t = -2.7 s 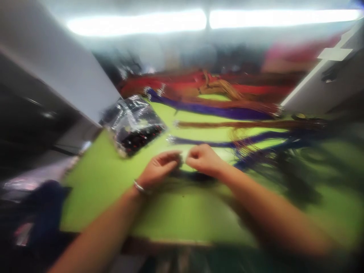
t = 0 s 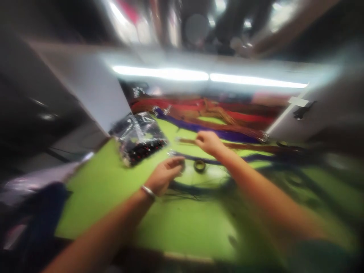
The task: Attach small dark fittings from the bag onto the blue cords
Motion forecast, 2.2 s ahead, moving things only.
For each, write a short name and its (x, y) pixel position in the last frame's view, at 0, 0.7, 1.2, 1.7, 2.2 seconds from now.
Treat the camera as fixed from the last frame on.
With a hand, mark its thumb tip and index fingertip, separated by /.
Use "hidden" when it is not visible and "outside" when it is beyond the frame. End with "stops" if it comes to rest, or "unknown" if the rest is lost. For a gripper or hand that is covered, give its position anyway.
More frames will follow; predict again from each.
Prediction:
bunch of dark blue cords: (202, 191) (210, 191) stops
left hand: (185, 167)/(185, 160) (191, 166)/(191, 158) (192, 170)/(193, 160) (196, 175)/(196, 165) (194, 171)/(194, 162)
right hand: (196, 141)/(195, 143) (200, 163)/(198, 166) (202, 168)/(200, 173) (202, 170)/(204, 175) (202, 169)/(199, 172)

